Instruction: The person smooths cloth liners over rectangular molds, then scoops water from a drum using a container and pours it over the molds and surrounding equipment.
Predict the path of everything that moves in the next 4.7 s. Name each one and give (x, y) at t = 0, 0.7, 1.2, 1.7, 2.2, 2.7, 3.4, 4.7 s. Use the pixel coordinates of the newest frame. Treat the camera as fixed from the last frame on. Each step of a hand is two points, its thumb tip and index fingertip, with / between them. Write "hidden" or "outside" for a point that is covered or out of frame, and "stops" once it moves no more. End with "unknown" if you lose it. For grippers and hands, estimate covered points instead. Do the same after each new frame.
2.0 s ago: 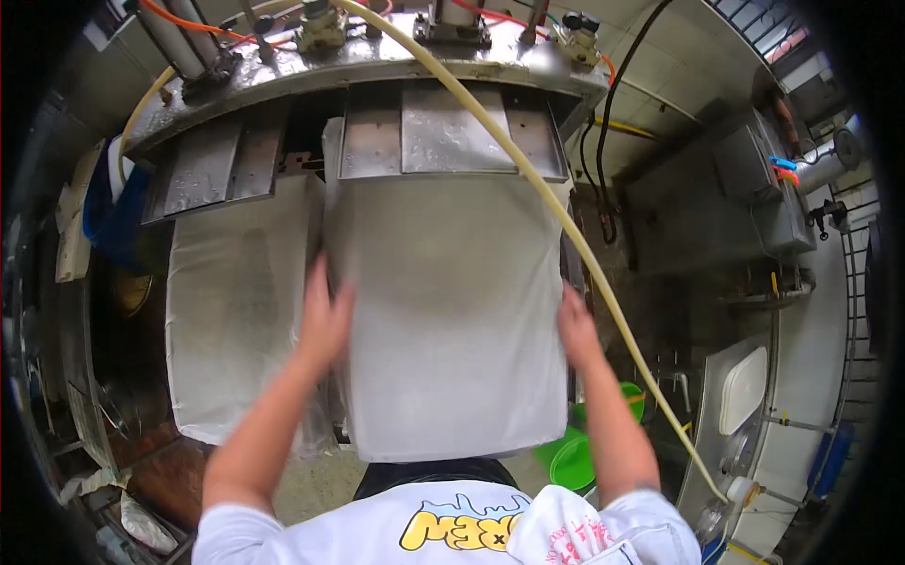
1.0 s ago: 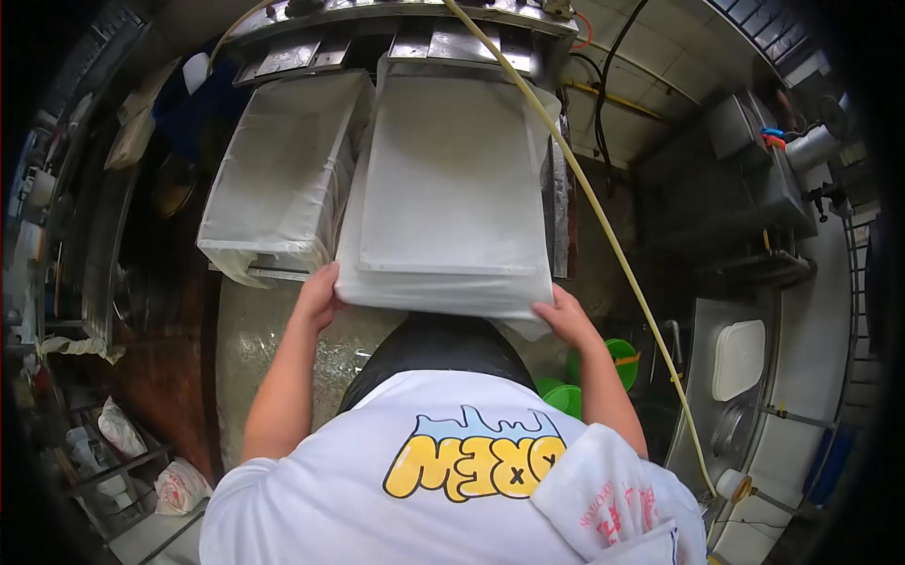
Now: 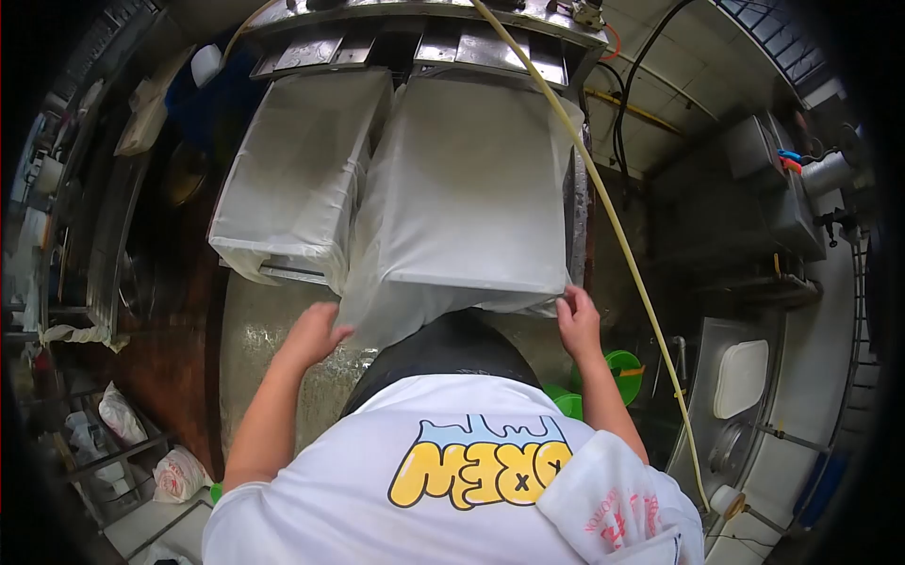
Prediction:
white cloth liner: (474, 191) (468, 186) (454, 186) (462, 174) (482, 192) (474, 186) (471, 185) (472, 219)
left hand: (345, 324)/(335, 310) (377, 278)/(383, 268) (358, 266)/(364, 270) (378, 238)/(379, 247) (368, 260)/(371, 262) (370, 280)/(373, 278) (412, 239)/(411, 205) (464, 123)/(450, 101)
right hand: (558, 301)/(564, 287) (525, 274)/(528, 254) (427, 241)/(426, 221) (391, 258)/(386, 227) (492, 263)/(509, 238) (495, 263)/(511, 245) (502, 260)/(520, 215) (496, 126)/(508, 111)

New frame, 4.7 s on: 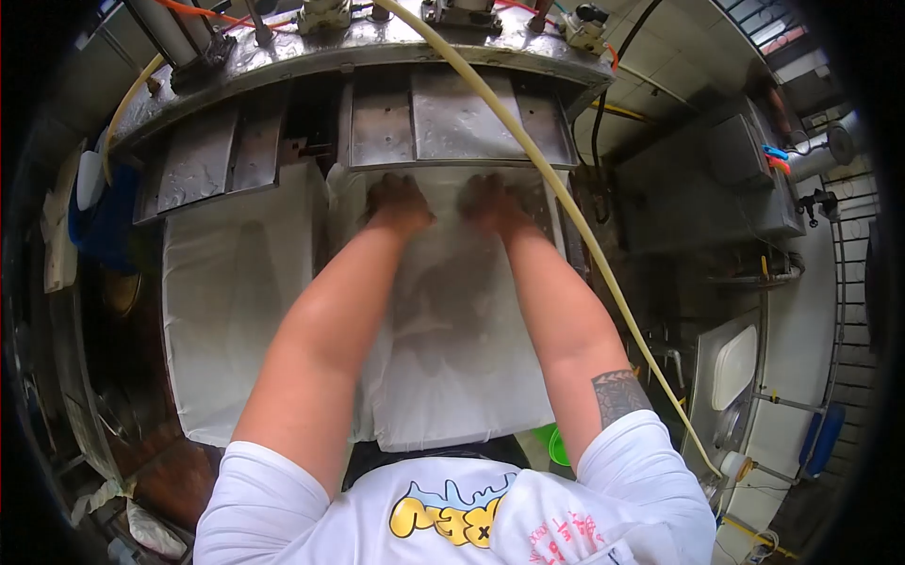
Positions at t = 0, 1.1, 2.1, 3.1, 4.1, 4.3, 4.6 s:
white cloth liner: (452, 304) (478, 318) (482, 312) stops
left hand: (430, 215)/(403, 180) (410, 463)/(386, 441) (371, 484)/(360, 461) (440, 479)/(425, 466) (683, 533)/(679, 528) (699, 517)/(694, 513) (703, 526)/(702, 528)
right hand: (469, 204)/(478, 175) (551, 422)/(573, 386) (483, 507)/(492, 484) outside outside outside (673, 554)/(672, 551)

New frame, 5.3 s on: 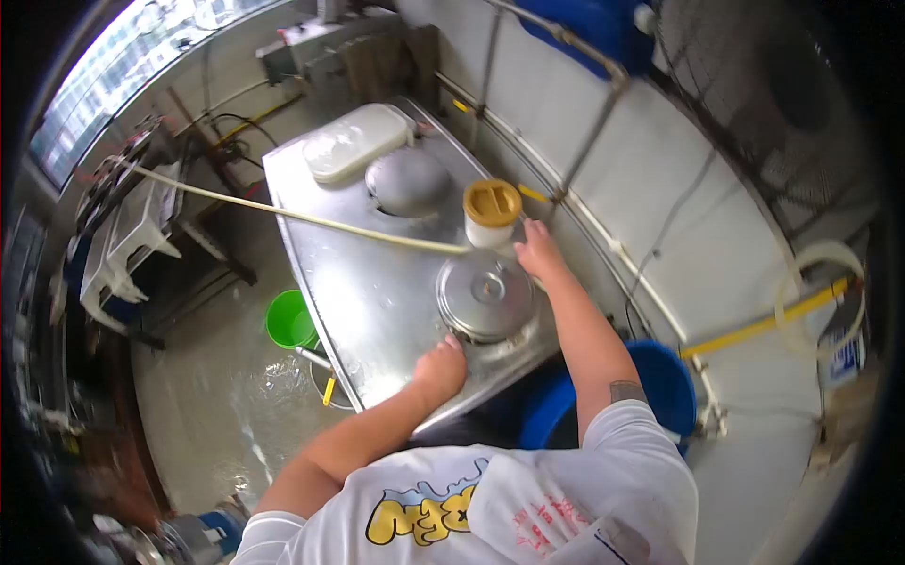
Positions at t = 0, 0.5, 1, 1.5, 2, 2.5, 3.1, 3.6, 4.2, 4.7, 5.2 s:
yellow valve handle: (532, 194) (550, 215) (548, 217) (548, 217) (548, 217) (548, 217) hidden hidden hidden hidden hidden
left hand: (455, 357)/(447, 340) (451, 354)/(445, 348) (451, 354)/(446, 349) (457, 363)/(451, 356) (265, 480)/(264, 475) (229, 496)/(232, 499) (176, 451)/(178, 452) (135, 425)/(139, 430) (97, 396)/(100, 399) (91, 347)/(94, 350) (77, 292)/(79, 295)
right hand: (518, 242)/(529, 218) (535, 243)/(536, 231) (505, 266)/(506, 259) (454, 319)/(445, 323) (415, 347)/(425, 334) (385, 360)/(397, 352) (197, 401)/(202, 398) (142, 349)/(147, 346) (104, 318)/(109, 312) (105, 279)/(109, 278) (96, 253)/(100, 246)

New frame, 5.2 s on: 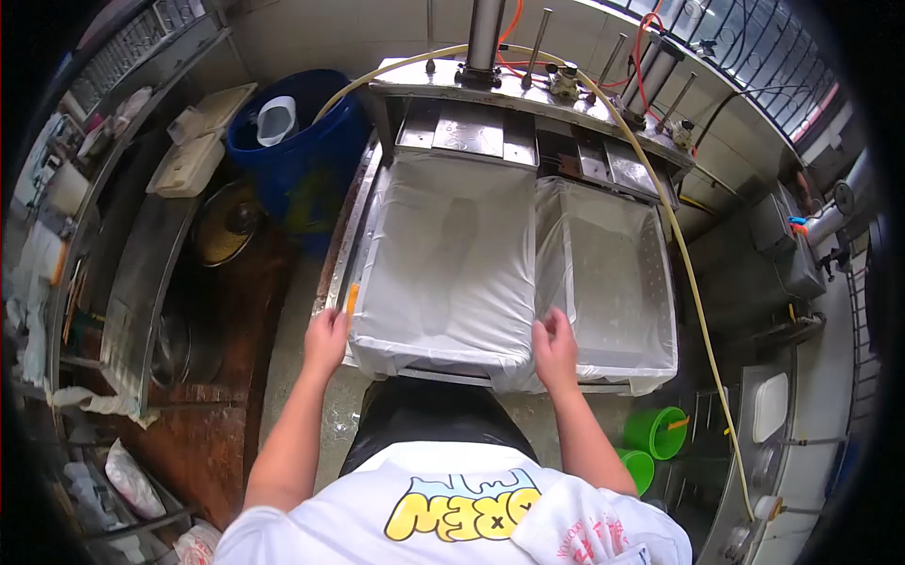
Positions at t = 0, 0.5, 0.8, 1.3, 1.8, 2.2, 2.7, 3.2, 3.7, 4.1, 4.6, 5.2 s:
white cloth liner: (450, 261) (440, 264) (458, 279) (462, 277) (440, 279) (447, 274) (448, 272) (448, 258) (451, 266) (445, 293) (434, 269) (414, 264)
left hand: (345, 314)/(338, 311) (379, 253)/(367, 253) (404, 178)/(393, 180) (399, 180)/(418, 192) (380, 152)/(376, 151) (392, 147)/(392, 149) (394, 168)/(389, 157) (363, 299)/(367, 300) (338, 325)/(347, 326) (312, 356)/(310, 355) (334, 325)/(330, 316) (346, 294)/(349, 295)
right hand: (538, 325)/(552, 311) (521, 261)/(548, 247) (517, 196)/(539, 192) (522, 197)/(543, 197) (516, 189)/(537, 192) (533, 185)/(535, 189) (548, 197)/(554, 195) (521, 328)/(520, 331) (514, 378)/(520, 369) (552, 402)/(557, 387) (492, 362)/(494, 355) (454, 332)/(459, 320)

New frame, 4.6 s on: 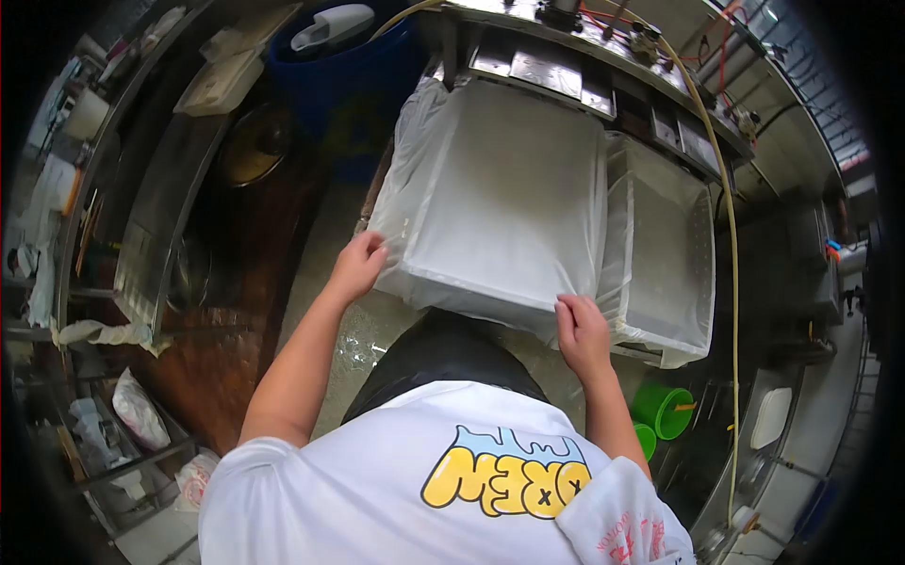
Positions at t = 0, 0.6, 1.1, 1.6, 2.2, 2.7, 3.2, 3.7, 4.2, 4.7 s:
white cloth liner: (502, 201) (477, 191) (485, 189) (487, 186) (502, 186) (512, 190) (513, 188) (507, 196) (503, 208) (502, 211)
left hand: (384, 249)/(379, 239) (401, 215)/(403, 217) (394, 215)/(396, 214) (374, 213)/(365, 215) (415, 239)/(412, 208) (472, 262)/(481, 215) (503, 177)/(498, 156) (465, 91)/(471, 87) (467, 82)/(466, 82) (470, 57)/(466, 58)
right hand: (557, 308)/(559, 301) (516, 270)/(523, 258) (516, 272)/(523, 262) (516, 274)/(524, 263) (524, 270)/(536, 250) (525, 269)/(543, 233) (551, 169)/(560, 154) (588, 117)/(590, 105) (587, 131)/(590, 127) (612, 135)/(605, 140)

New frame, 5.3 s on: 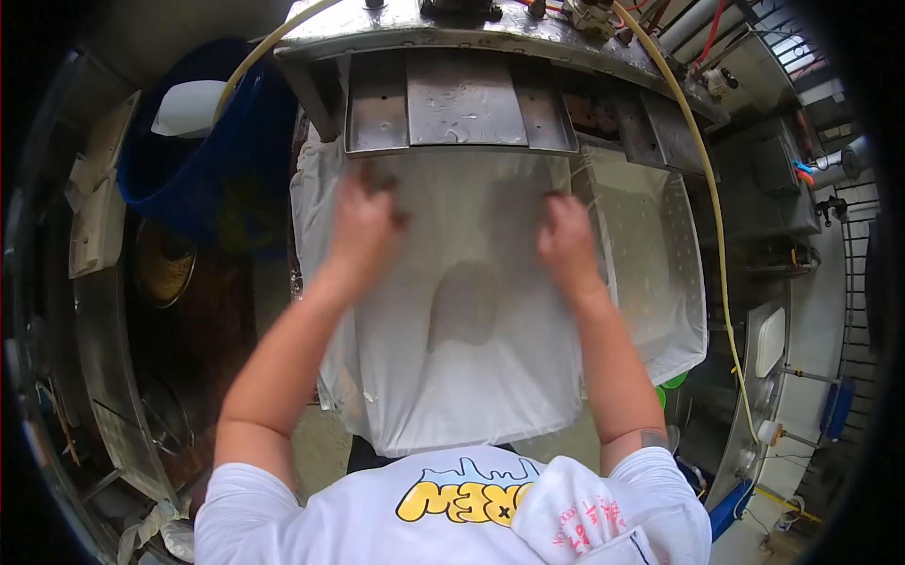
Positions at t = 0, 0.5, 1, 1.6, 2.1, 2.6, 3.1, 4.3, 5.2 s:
white cloth liner: (455, 294) (452, 293) (485, 348) (475, 334) (462, 292) (462, 290) (514, 332) (482, 397) (221, 549)
left hand: (399, 212)/(395, 175) (427, 236)/(408, 178) (461, 438)/(457, 375) (465, 407)/(434, 350) (465, 254)/(420, 220) (445, 198)/(419, 154) (394, 449)/(351, 399) (354, 501)/(350, 495) (192, 509)/(178, 496)
right hand: (539, 213)/(545, 185) (484, 219)/(483, 179) (528, 446)/(503, 396) (508, 408)/(498, 360) (506, 255)/(507, 230) (485, 190)/(482, 166) (545, 426)/(584, 377) (462, 499)/(469, 475) (146, 373)/(155, 374)

